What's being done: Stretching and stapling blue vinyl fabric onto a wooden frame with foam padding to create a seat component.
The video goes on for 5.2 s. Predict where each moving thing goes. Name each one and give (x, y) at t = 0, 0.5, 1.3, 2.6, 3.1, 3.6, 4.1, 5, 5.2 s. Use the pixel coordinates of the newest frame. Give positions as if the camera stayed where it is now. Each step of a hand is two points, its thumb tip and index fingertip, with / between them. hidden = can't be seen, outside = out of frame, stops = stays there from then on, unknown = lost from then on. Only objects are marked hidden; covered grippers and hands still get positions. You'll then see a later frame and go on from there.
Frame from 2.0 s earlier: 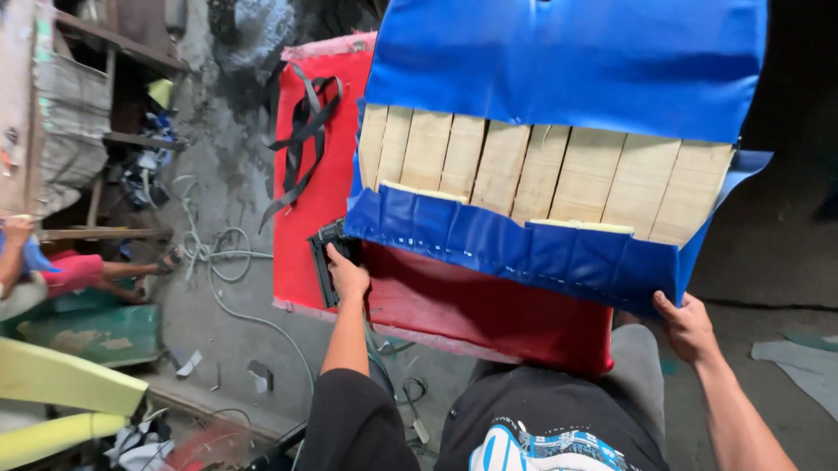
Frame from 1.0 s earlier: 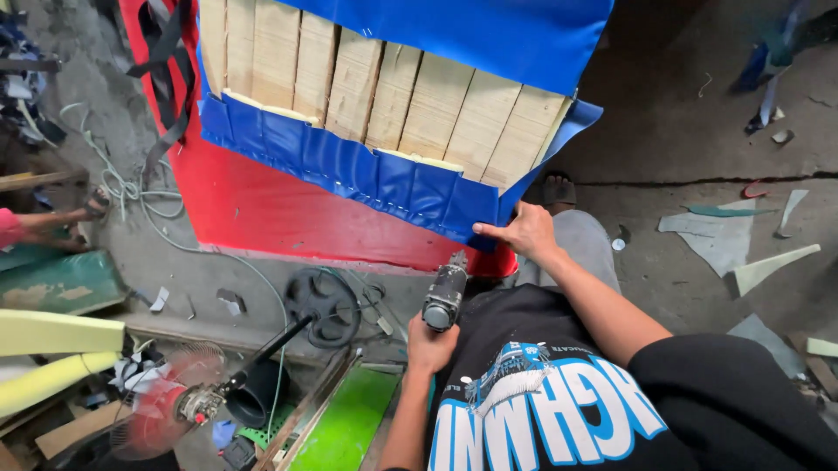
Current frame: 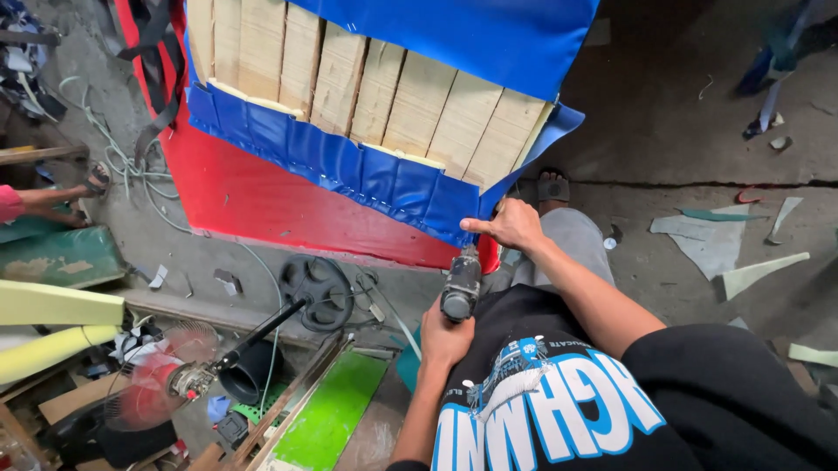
blue vinyl-covered wooden seat frame: (377, 42) (372, 37) (377, 22) (430, 17) (410, 34) (373, 53) (373, 61) (351, 109) (354, 108)
black pneumatic staple gun: (461, 285) (443, 289) (263, 198) (257, 204) stops
left hand: (464, 315)/(464, 303) (448, 324)/(442, 306) (219, 167)/(214, 163) (370, 231)/(365, 236) (362, 214)/(360, 205) (354, 226)/(359, 220) (356, 213)/(362, 208) (349, 206)/(353, 197) (346, 193)/(352, 187)
right hand: (464, 223)/(497, 232) (463, 220)/(489, 221) (516, 181)/(493, 194) unknown

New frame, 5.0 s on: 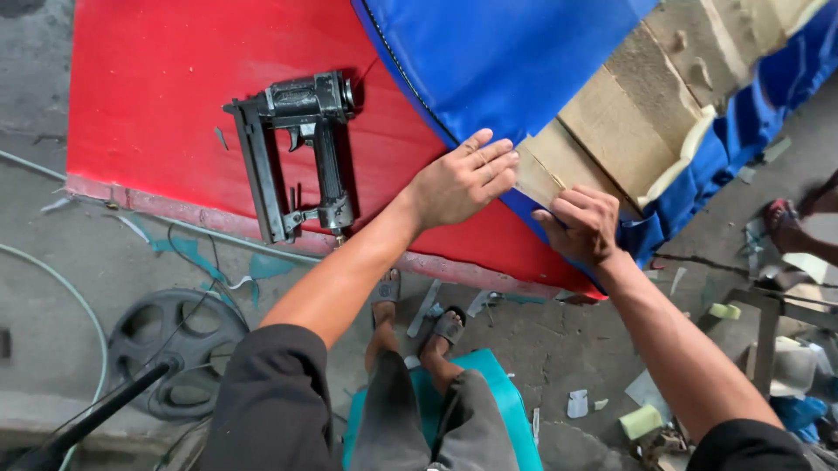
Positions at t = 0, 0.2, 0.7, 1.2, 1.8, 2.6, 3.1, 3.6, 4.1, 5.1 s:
blue vinyl-covered wooden seat frame: (644, 20) (646, 21) (626, 25) (614, 42) outside outside outside (669, 21) (669, 52) (629, 48)
black pneumatic staple gun: (295, 152) (295, 152) (295, 152) (295, 152) (287, 140) (487, 243) (548, 248) (531, 322) (538, 339) (602, 293)
left hand: (510, 181)/(518, 169) (507, 160)/(526, 151) (506, 153)/(526, 141) (507, 140)/(522, 143) (356, 122)/(292, 68) (526, 274)/(523, 284) (586, 280)/(577, 282) (567, 364)/(558, 363) (567, 384)/(545, 361) (646, 329)/(621, 321)
right hand: (537, 211)/(565, 225) (544, 198)/(574, 218) (534, 187)/(578, 204) (541, 177)/(591, 198) (539, 180)/(526, 169) (567, 169)/(558, 156) (554, 182)/(536, 157) (569, 213)/(592, 190) (602, 246)/(614, 231) (590, 231)/(595, 227)

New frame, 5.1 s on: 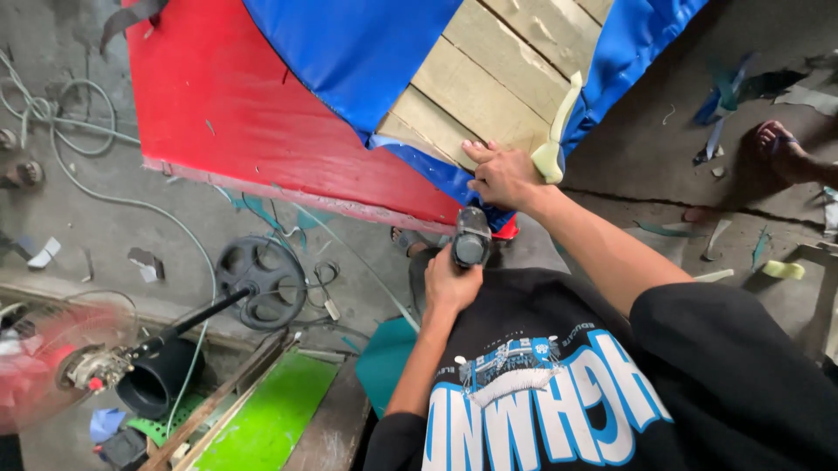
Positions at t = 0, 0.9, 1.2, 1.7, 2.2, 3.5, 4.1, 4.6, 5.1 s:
blue vinyl-covered wooden seat frame: (478, 26) outside outside outside outside outside (420, 10) outside outside
black pneumatic staple gun: (470, 237) (300, 184) (299, 153) (291, 153) (291, 153) (291, 153) (303, 168) (315, 164) (363, 166)
left hand: (470, 262)/(467, 258) (310, 195)/(279, 183) (329, 164)/(299, 141) (364, 136)/(360, 131) (344, 135)/(349, 130) (333, 128)/(344, 122) (332, 124)/(318, 118) (318, 183)/(290, 158) (356, 191)/(355, 193)
right hand: (469, 186)/(478, 183) (367, 147)/(376, 126) (373, 126)/(376, 130) (359, 163)/(372, 132) (364, 123)/(376, 135) (355, 116)/(380, 121) (387, 125)/(402, 121) (373, 118)/(389, 109) (370, 111)/(383, 102)

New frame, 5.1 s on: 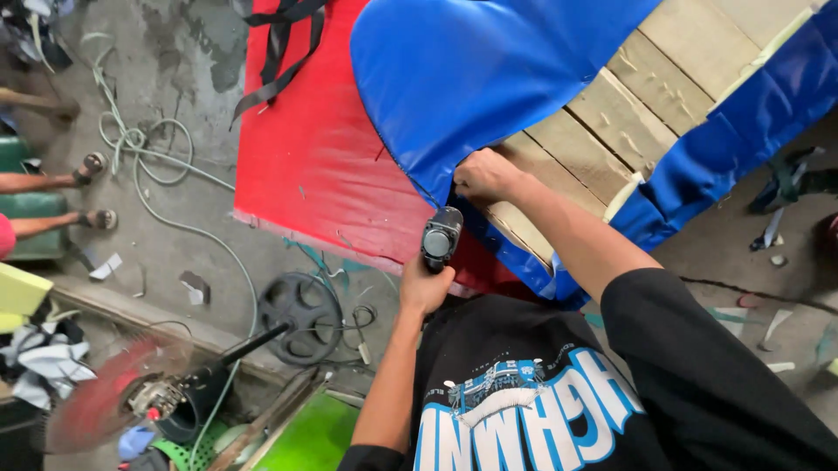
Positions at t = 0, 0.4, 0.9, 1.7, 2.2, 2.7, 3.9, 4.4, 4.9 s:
blue vinyl-covered wooden seat frame: (605, 68) (607, 63) (599, 67) (581, 68) (581, 57) (582, 69) (531, 90) (543, 81) (589, 62)
black pneumatic staple gun: (441, 237) (451, 245) (424, 270) (379, 207) (382, 204) (382, 204) (382, 204) (373, 211) (401, 235)
left hand: (444, 268)/(441, 269) (456, 274)/(452, 275) (423, 298)/(419, 290) (388, 228)/(369, 203) (431, 177)/(425, 164) (425, 184)/(416, 160) (481, 243)/(453, 223) (373, 225)/(353, 202) (404, 249)/(400, 247)
right hand: (457, 190)/(471, 183) (455, 190)/(469, 185) (445, 211)/(471, 198) (447, 193)/(477, 211) (458, 180)/(476, 204) (452, 182)/(487, 196) (459, 171)/(480, 170) (450, 169)/(472, 168) (449, 167)/(480, 188)

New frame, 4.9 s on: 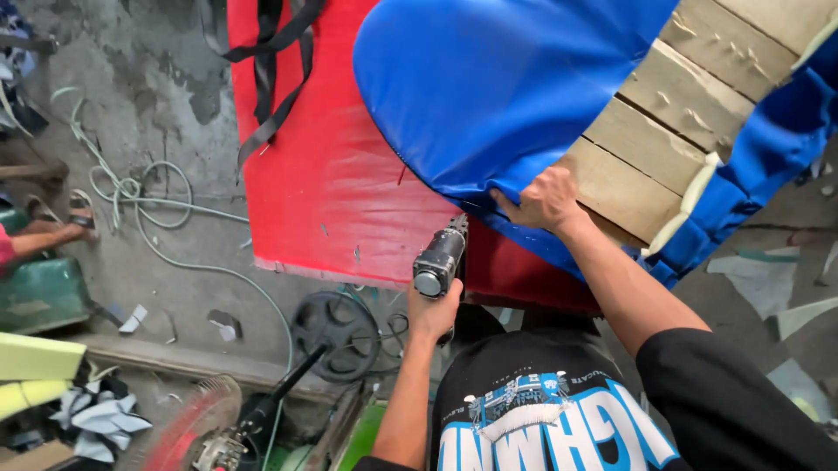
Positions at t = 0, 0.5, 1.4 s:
black pneumatic staple gun: (441, 259) (452, 256) (455, 285)
left hand: (457, 283)/(451, 281) (467, 277)/(463, 280) (468, 313)/(459, 302)

